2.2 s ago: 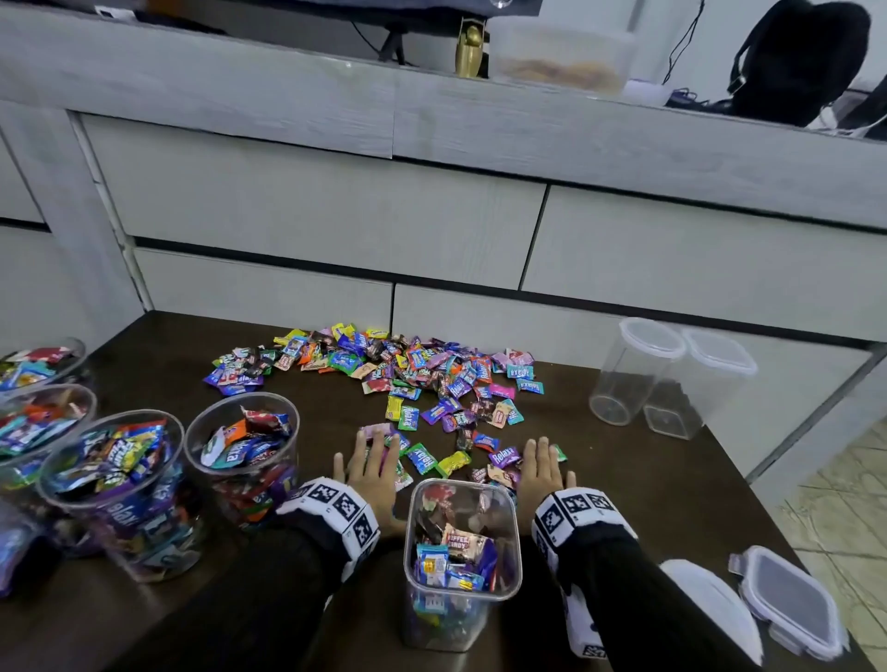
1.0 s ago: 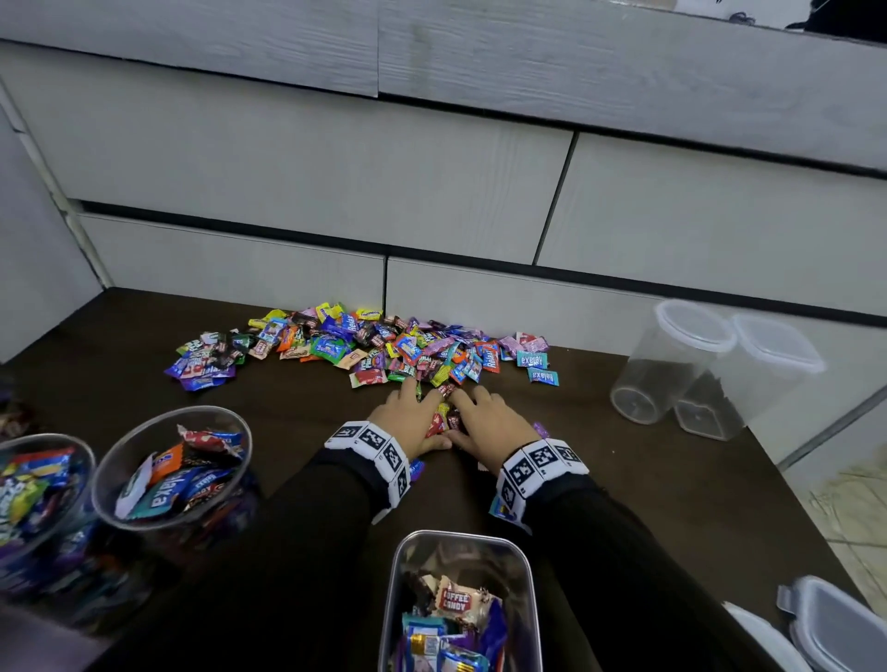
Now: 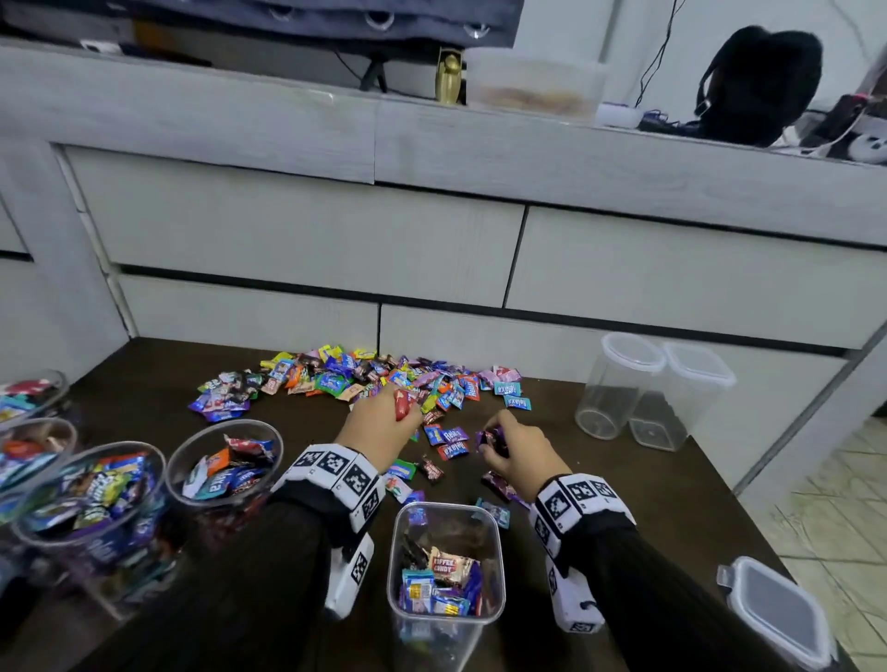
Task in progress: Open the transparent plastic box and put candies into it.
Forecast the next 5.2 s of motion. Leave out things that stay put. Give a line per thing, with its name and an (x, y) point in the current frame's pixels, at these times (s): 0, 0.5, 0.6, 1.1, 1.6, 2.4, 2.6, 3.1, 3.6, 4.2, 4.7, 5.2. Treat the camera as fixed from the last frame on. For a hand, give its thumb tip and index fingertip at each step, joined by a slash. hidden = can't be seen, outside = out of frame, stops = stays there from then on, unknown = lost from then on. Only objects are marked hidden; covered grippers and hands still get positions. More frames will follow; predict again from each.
clear rectangular plastic box: (445, 585) (445, 585) (445, 585) (445, 585) (445, 585) (445, 585) (445, 585) (437, 579) (431, 584) (432, 584) (433, 575) (436, 563)
handful of wrapped candies: (401, 405) (463, 459) (472, 491) (478, 530) (481, 541) (447, 580) (439, 613) hidden hidden hidden hidden hidden
handful of wrapped candies: (493, 439) (515, 425) (515, 427) (513, 434) (509, 434) (510, 435) (514, 428) (450, 428) (434, 510) (435, 525) stops
left hand: (415, 401)/(402, 410) (490, 467)/(478, 457) (497, 497)/(484, 486) (496, 535)/(471, 514) (490, 556)/(468, 515) (494, 568)/(469, 514) (495, 568)/(452, 541) (462, 640)/(439, 459) (452, 606)/(439, 452) (455, 608)/(441, 476) (454, 616)/(441, 482) (449, 610)/(435, 511)
right hand: (480, 446)/(486, 429) (501, 437)/(513, 418) (499, 439)/(509, 420) (496, 448)/(506, 428) (492, 448)/(501, 428) (493, 449)/(499, 430) (497, 441)/(505, 423) (423, 443)/(435, 424) (410, 528)/(405, 507) (398, 556)/(405, 522) (422, 554)/(413, 539) (508, 495)/(543, 457)

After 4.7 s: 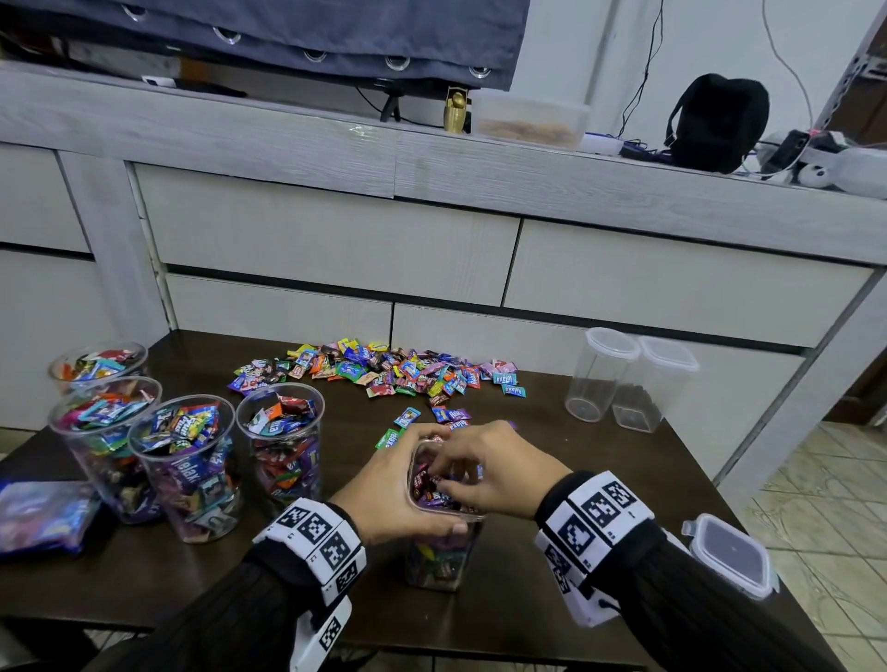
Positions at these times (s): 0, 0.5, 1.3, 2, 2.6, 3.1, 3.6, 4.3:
clear rectangular plastic box: (442, 520) (443, 508) (435, 473) (428, 472) (438, 479) (439, 492) stops
small bunch of wrapped candies: hidden (467, 425) (467, 425) (423, 434) (491, 415) (435, 442) (428, 458) (433, 462)
left hand: (462, 526)/(452, 429) (458, 523)/(446, 456) (450, 498)/(443, 438) (445, 498)/(440, 432) (450, 505)/(437, 443) (458, 496)/(446, 438) (458, 500)/(444, 433) (457, 500)/(440, 439)
right hand: (438, 479)/(430, 470) (505, 456)/(535, 428) (464, 451)/(489, 414) (411, 457)/(426, 434) (479, 423)/(480, 416) (424, 453)/(425, 435) (430, 474)/(416, 428) (424, 452)/(421, 443)

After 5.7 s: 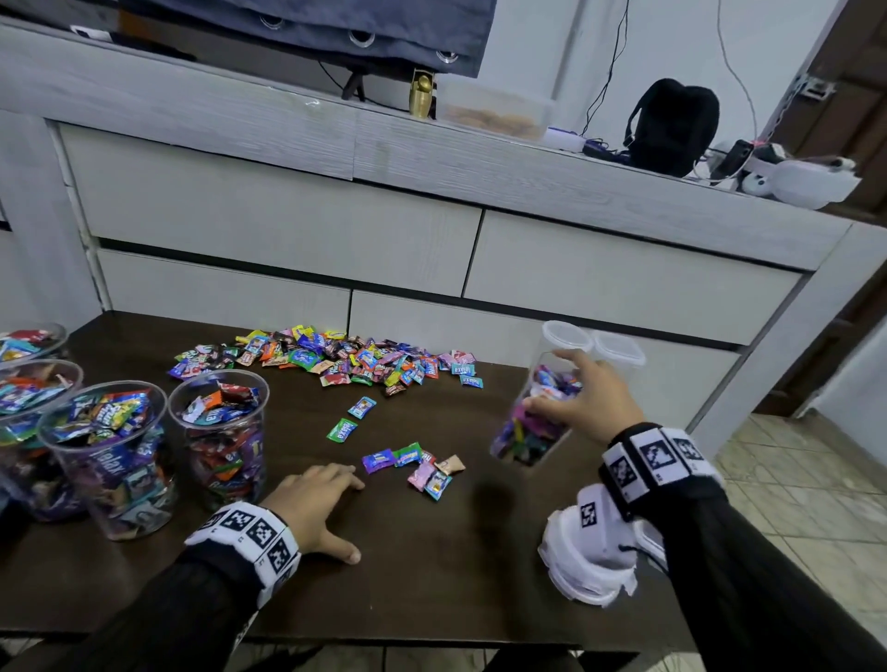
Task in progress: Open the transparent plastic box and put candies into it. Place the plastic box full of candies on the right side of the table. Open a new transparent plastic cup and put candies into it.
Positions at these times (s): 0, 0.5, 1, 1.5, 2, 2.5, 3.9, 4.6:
clear rectangular plastic box: (538, 416) (623, 457) (613, 446) stops
clear round plastic cup: (557, 349) (557, 349) (557, 349) (546, 367) (534, 373) (503, 343) (400, 516) (395, 523)
round clip-on plastic lid: (567, 335) (567, 335) (567, 335) (556, 329) (549, 330) (521, 302) (411, 464) (399, 475)
left hand: (361, 552)/(367, 477) (362, 552)/(367, 477) (363, 552)/(367, 477) (375, 494)/(374, 460) (375, 502)/(375, 462) (373, 501)/(372, 464) (414, 541)/(416, 452) (408, 543)/(410, 472)
right hand: (525, 405)/(551, 355) (604, 435)/(637, 395) (594, 419)/(623, 383) (539, 341)/(567, 320) (530, 356)/(565, 326) (497, 327)/(530, 293) (406, 404)/(421, 446) (366, 412)/(390, 441)

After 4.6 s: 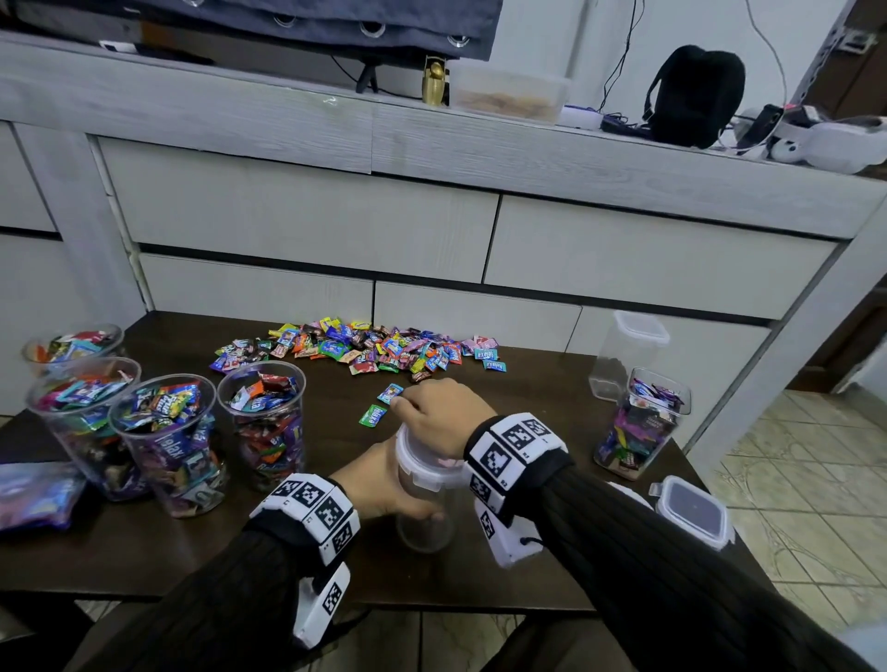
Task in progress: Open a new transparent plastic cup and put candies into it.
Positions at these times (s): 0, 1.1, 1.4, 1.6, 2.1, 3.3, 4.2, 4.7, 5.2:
clear round plastic cup: (428, 499) (427, 476) (430, 482) (440, 485) (442, 474) (441, 486) (444, 473) (444, 472) (445, 484)
round clip-on plastic lid: (430, 454) (429, 429) (438, 434) (448, 439) (450, 428) (445, 441) (591, 447) (606, 510) (634, 506)
left hand: (441, 517)/(440, 453) (452, 488)/(427, 413) (452, 487)/(437, 409) (462, 495)/(444, 417) (478, 484)/(447, 413) (467, 491)/(445, 410) (463, 501)/(444, 430) (461, 504)/(447, 431) (403, 408)/(415, 408)
right hand: (396, 397)/(420, 423) (403, 408)/(443, 398) (411, 408)/(418, 403) (444, 382)/(449, 412) (452, 375)/(465, 401) (422, 386)/(450, 381) (562, 451)/(586, 418) (578, 503)/(607, 468) (487, 464)/(501, 428)

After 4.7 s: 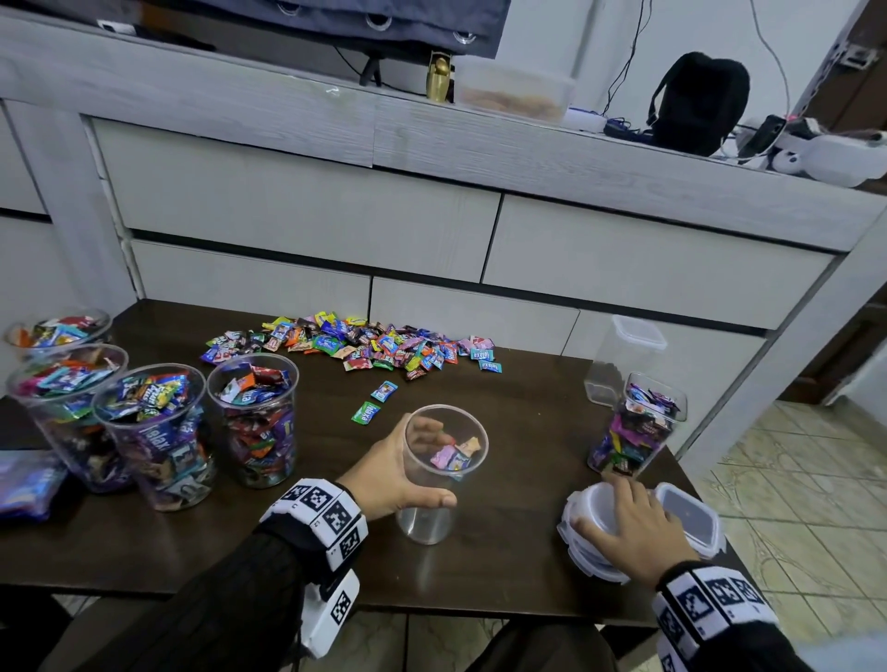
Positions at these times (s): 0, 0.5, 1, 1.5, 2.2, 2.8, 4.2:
clear round plastic cup: (437, 472) (436, 496) stops
round clip-on plastic lid: (599, 515) (607, 493) stops
handful of wrapped candies: hidden hidden hidden hidden (392, 347) (403, 365) (394, 366)
handful of wrapped candies: hidden hidden hidden hidden (410, 347) (426, 377) (449, 380)
left hand: (454, 505)/(441, 430) (398, 405)/(409, 406) (409, 442)/(386, 405) (362, 335)/(314, 333) (394, 345)/(387, 334) (424, 421)/(408, 350) (396, 356)/(387, 364)
right hand: (571, 508)/(601, 473) (480, 465)/(496, 429) (435, 437)/(441, 426) (457, 368)/(485, 353) (393, 370)/(410, 328) (408, 399)/(422, 361) (438, 388)/(444, 370)

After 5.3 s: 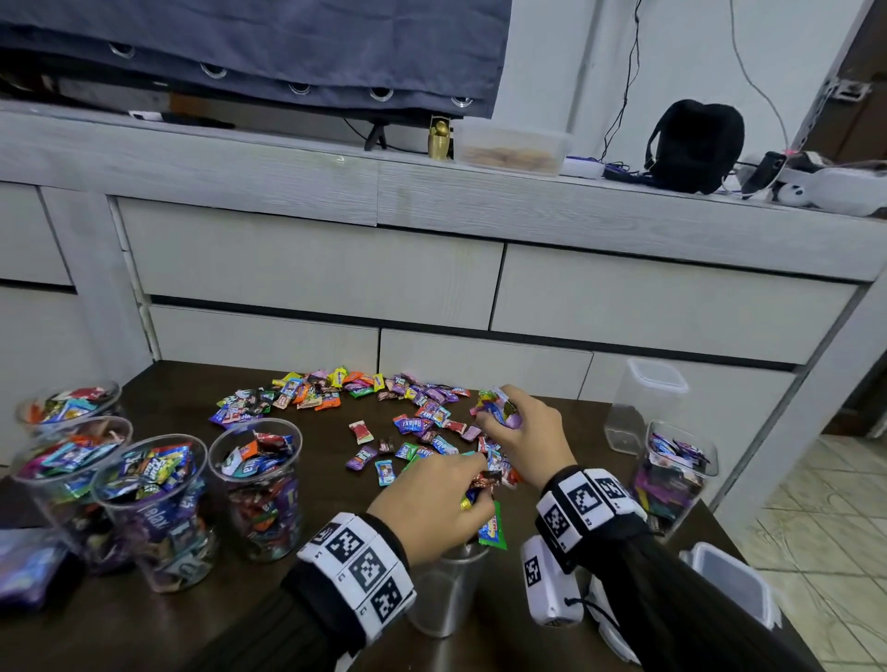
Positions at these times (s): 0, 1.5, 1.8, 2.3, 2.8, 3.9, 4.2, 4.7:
clear round plastic cup: (446, 582) (446, 582) (448, 558) (436, 578) (436, 579) (440, 553) (449, 553) (449, 553)
handful of wrapped candies: (480, 499) (468, 524) (435, 599) stops
handful of wrapped candies: (496, 409) (499, 403) (499, 389) (446, 472) (439, 505) (432, 562) stops
left hand: (488, 485)/(469, 488) (495, 521)/(472, 492) (490, 547)/(462, 440) (478, 570)/(439, 446) (472, 566)/(447, 458) (428, 495)/(445, 451) (411, 475)/(389, 448) (424, 477)/(378, 433)
right hand: (477, 411)/(484, 411) (478, 405)/(484, 400) (474, 393)/(480, 390) (420, 481)/(418, 456) (423, 523)/(405, 494) (441, 467)/(431, 462) (470, 496)/(503, 434) (448, 475)/(487, 433)

